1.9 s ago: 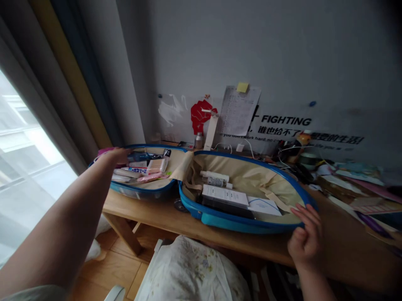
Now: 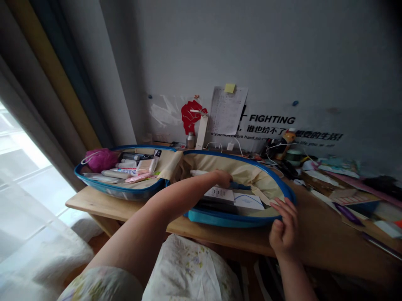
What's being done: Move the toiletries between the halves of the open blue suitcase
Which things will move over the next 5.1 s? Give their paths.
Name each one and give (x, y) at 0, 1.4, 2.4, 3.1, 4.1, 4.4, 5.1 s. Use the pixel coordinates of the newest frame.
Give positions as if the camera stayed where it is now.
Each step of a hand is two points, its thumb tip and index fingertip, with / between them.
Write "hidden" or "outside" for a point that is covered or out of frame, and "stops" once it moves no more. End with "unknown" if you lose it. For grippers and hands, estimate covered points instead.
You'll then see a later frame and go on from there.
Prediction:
pack of cotton swabs: (144, 166) hidden (247, 192) (248, 200) stops
toothpaste tube: (124, 171) (124, 171) (124, 171) (124, 171) (124, 171) (132, 169) (174, 151)

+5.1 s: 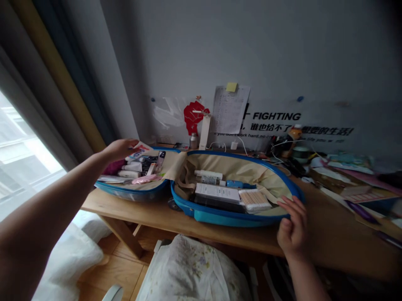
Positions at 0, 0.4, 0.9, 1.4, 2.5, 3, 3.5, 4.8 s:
toothpaste tube: (179, 152) (206, 140) (249, 170) (250, 178) (242, 179) stops

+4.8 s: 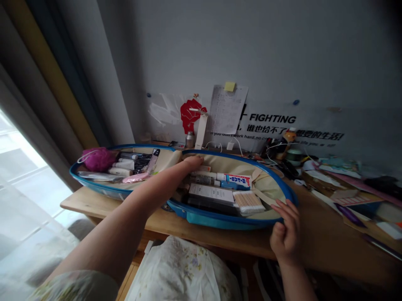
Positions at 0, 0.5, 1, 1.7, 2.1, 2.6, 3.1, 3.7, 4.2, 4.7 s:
beige cosmetic tube: (119, 171) (119, 171) (119, 171) (119, 171) (119, 171) (119, 171) (122, 167) (195, 164) (204, 180) (203, 180)

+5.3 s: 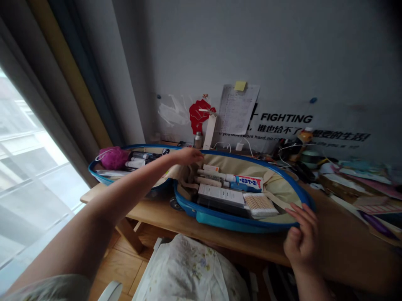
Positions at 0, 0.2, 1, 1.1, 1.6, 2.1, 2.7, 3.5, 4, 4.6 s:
white cosmetic tube: (135, 164) (136, 164) (138, 164) (138, 162) (209, 166) (212, 176) stops
small white bottle: (138, 160) (138, 160) (138, 160) (138, 160) (138, 160) (138, 160) (138, 160) (138, 160) (143, 154) (213, 168)
left hand: (200, 159)/(200, 159) (163, 146)/(167, 146) (136, 167)/(136, 163) (136, 163)/(137, 160) (201, 166)/(204, 163) (209, 179)/(209, 176) unknown

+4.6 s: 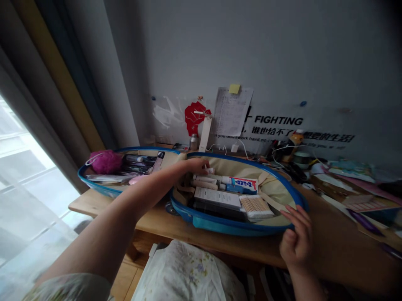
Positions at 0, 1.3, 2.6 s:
small bottle with dark cap: hidden (136, 156) (205, 159)
left hand: (207, 174)/(208, 169) (134, 161)/(140, 153) (203, 163)/(208, 158)

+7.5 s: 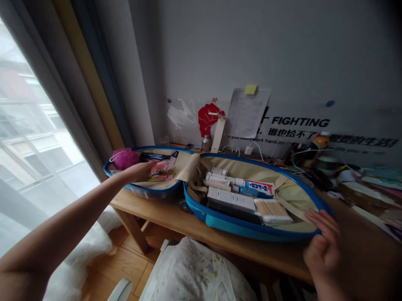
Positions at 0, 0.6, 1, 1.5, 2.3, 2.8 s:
pink puff in clear packet: (160, 167) (193, 185) (226, 203) stops
left hand: (153, 172)/(160, 164) (205, 189)/(223, 182) (217, 203)/(223, 204) (216, 212)/(227, 195) (190, 162)/(193, 162) (148, 182)/(156, 178)

